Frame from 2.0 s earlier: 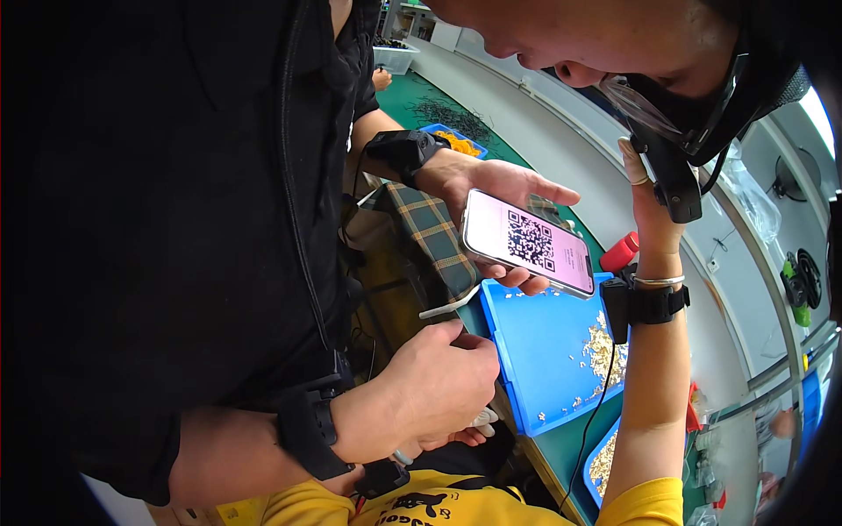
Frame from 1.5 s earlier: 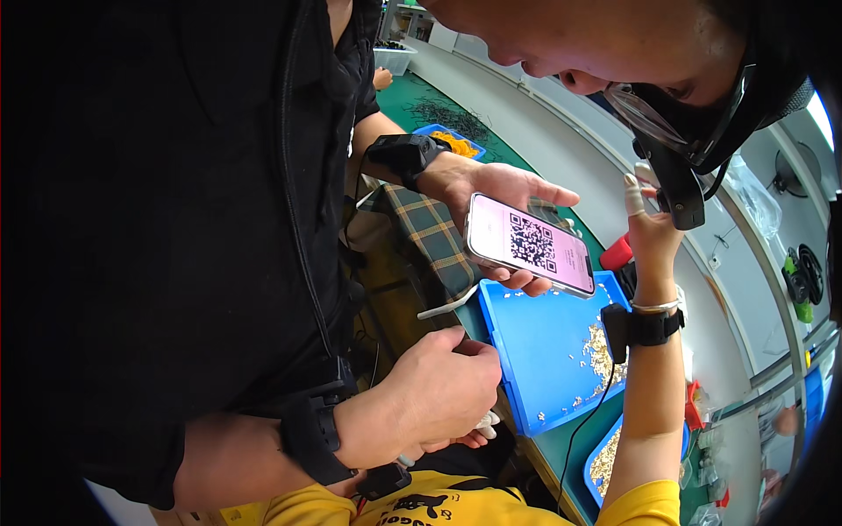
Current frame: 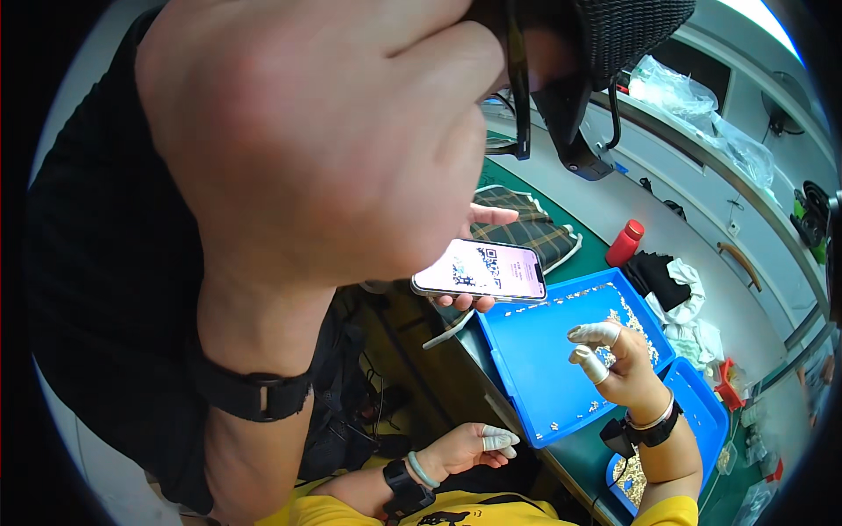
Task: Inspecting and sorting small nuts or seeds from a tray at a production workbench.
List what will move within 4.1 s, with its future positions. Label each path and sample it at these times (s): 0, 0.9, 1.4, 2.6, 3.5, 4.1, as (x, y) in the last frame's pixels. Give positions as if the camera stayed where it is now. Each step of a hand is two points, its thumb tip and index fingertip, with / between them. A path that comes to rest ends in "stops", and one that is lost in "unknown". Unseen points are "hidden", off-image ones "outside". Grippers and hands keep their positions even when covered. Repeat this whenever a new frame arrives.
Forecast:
left hand: (502, 438)/(514, 440) (510, 438)/(519, 441) (510, 442)/(520, 445) (512, 445)/(521, 448) (593, 450)/(601, 453) (595, 465)/(601, 467)
right hand: (580, 354)/(580, 341) (573, 387)/(571, 371) (572, 394)/(571, 375) (574, 420)/(570, 400) (660, 462)/(665, 447) (673, 477)/(681, 464)

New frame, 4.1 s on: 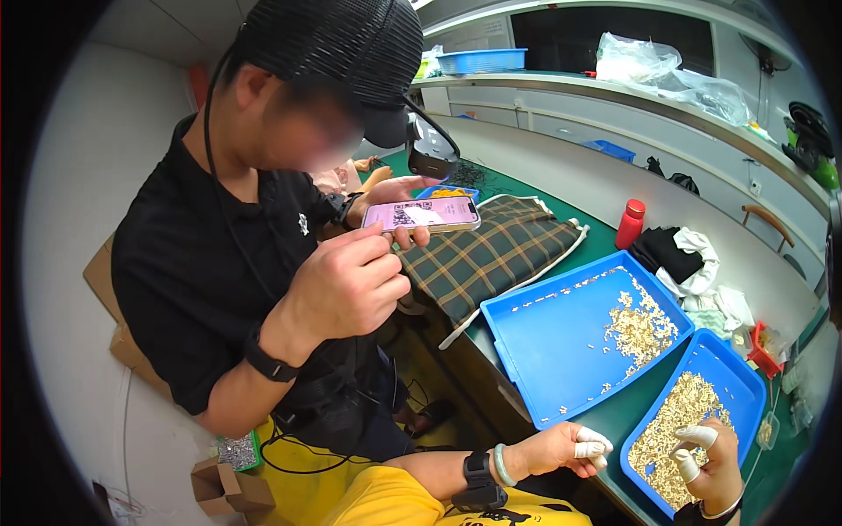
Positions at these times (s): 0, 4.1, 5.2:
right hand: (677, 452)/(685, 437) (669, 460)/(666, 439) (666, 463)/(663, 440)

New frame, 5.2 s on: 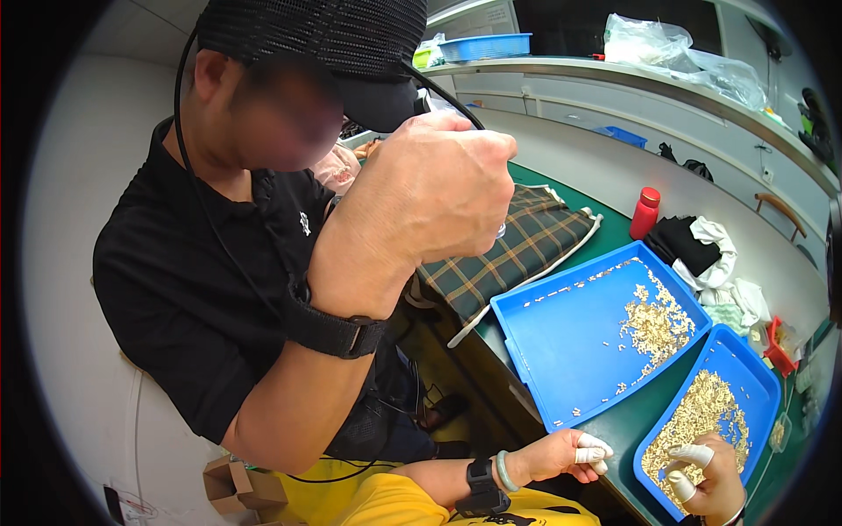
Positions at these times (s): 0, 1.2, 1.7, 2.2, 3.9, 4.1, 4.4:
smartphone with pink screen: hidden (477, 223) (477, 223) hidden hidden (437, 202) (451, 215)
right hand: (681, 475)/(680, 452) (679, 478)/(677, 456) (678, 477)/(676, 455) (677, 475)/(673, 452) (506, 212)/(475, 227) (505, 216)/(473, 232) (510, 226)/(480, 232)

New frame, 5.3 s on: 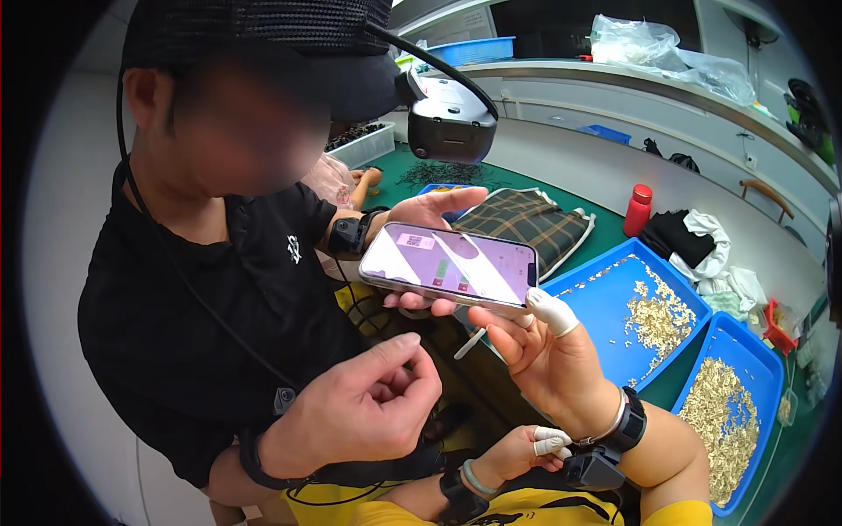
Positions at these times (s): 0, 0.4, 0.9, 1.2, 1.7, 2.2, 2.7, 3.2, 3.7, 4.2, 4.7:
smartphone with pink screen: (450, 266) (446, 264) (472, 267) (485, 271) (499, 250) stops
left hand: (562, 441)/(572, 442) (558, 441)/(568, 449) (560, 440)/(572, 441) (564, 441)/(575, 443) (581, 442)/(592, 443) (612, 440)/(623, 440) (654, 444)/(662, 444) (660, 436)/(668, 438) (681, 437)/(687, 439) stops
right hand: (535, 289)/(494, 285) (536, 302)/(495, 287) (559, 271)/(519, 273) (559, 269)/(522, 274) (572, 289)/(537, 299) (694, 412)/(672, 395) (751, 436)/(739, 416) (771, 425)/(759, 405) (797, 407)/(789, 389) (794, 410)/(793, 390) (791, 420)/(790, 396)

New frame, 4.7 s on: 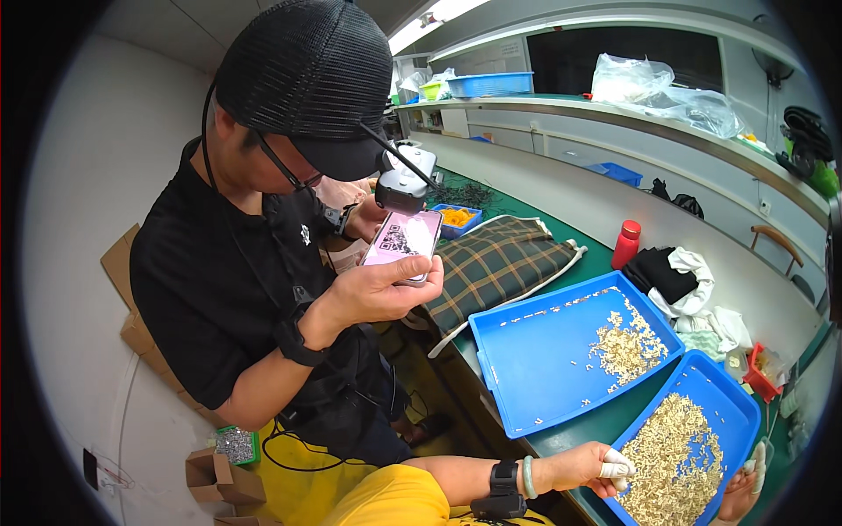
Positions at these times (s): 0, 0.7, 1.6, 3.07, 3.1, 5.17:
left hand: (627, 466)/(633, 472) (614, 456)/(623, 460) (609, 458)/(619, 460) (620, 454)/(626, 460) (620, 455)/(626, 460) unknown

